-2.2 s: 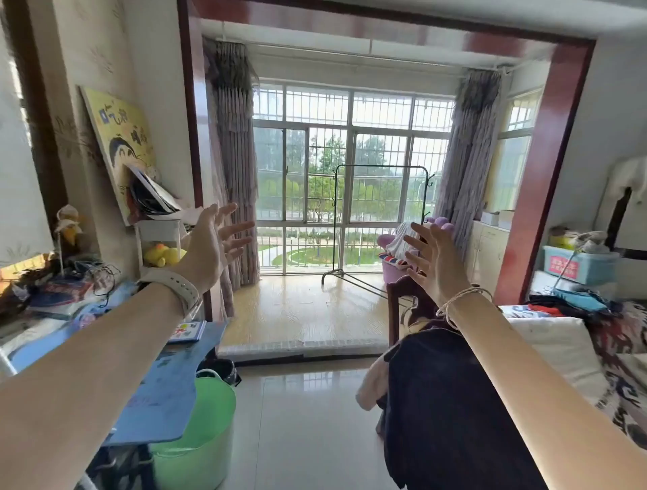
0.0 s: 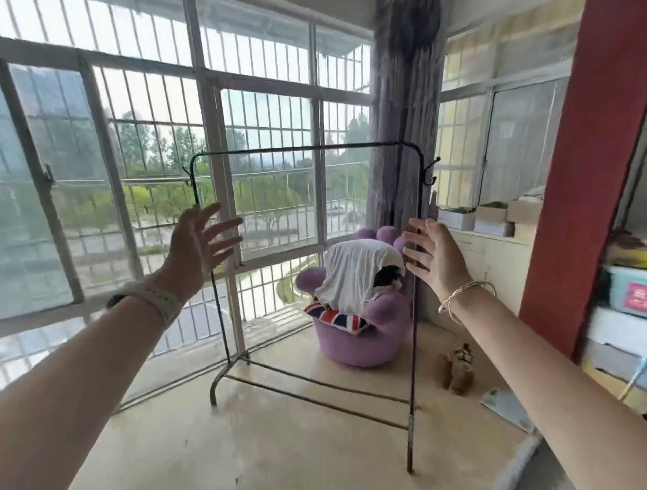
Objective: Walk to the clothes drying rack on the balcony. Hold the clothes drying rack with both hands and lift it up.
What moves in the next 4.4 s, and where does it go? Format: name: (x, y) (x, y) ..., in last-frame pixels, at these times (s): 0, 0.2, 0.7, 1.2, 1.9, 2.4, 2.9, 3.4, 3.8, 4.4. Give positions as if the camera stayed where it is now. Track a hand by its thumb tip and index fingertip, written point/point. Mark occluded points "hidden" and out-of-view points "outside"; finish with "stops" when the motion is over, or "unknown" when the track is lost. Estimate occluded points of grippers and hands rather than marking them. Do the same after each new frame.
black metal clothes drying rack: (301, 149) (301, 149) (301, 149) (301, 149) (368, 146) (344, 145) (344, 145) (325, 138) (286, 136) (244, 126)
left hand: (203, 205)/(224, 206) (221, 186)/(239, 185) (271, 159)/(281, 161) (351, 164)/(358, 166) (424, 171)/(436, 179) (416, 170)/(421, 183) (412, 169)/(417, 182) (386, 165)/(391, 179) (346, 160)/(359, 171) (299, 148)/(312, 168)
right hand: (423, 221)/(402, 222) (396, 199)/(385, 200) (380, 177)/(378, 179) (404, 194)/(406, 198) (417, 223)/(415, 232) (414, 220)/(412, 231) (409, 220)/(408, 230) (385, 218)/(384, 226) (345, 230)/(351, 230) (303, 233)/(308, 232)

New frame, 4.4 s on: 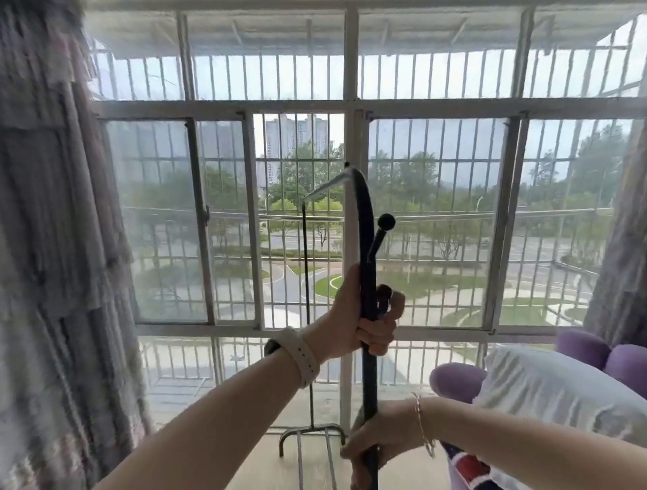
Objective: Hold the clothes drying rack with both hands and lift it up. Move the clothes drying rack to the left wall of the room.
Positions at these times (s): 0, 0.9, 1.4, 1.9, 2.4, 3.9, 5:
black metal clothes drying rack: (330, 184) (187, 184) (99, 190) (6, 197) outside outside outside
left hand: (372, 257)/(390, 315) outside unknown
right hand: (347, 454)/(353, 465) outside outside outside outside outside outside

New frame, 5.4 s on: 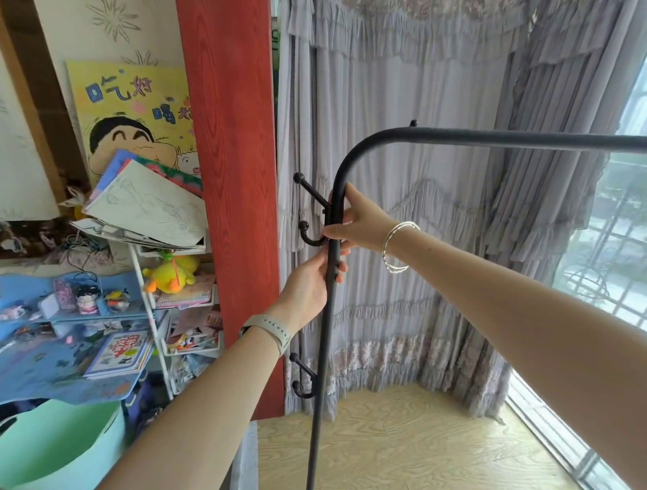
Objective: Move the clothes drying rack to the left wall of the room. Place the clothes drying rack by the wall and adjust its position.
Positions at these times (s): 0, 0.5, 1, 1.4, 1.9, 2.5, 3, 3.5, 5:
black metal clothes drying rack: (500, 138) (554, 151) outside outside (563, 148) (478, 140) (459, 131) (417, 130) (416, 138)
left hand: (330, 248)/(347, 243) (317, 252)/(333, 256) (308, 245)/(318, 261) (305, 241)/(316, 264) (281, 239)/(284, 263) (254, 222)/(264, 233) (273, 199)/(283, 207) (277, 193)/(289, 203) (260, 191)/(270, 199)
right hand: (325, 229)/(331, 204) (316, 238)/(322, 214) (496, 129)/(482, 138) outside outside (471, 148)/(505, 156) (465, 137)/(492, 143) (434, 138)/(457, 141) (386, 142)/(399, 146)

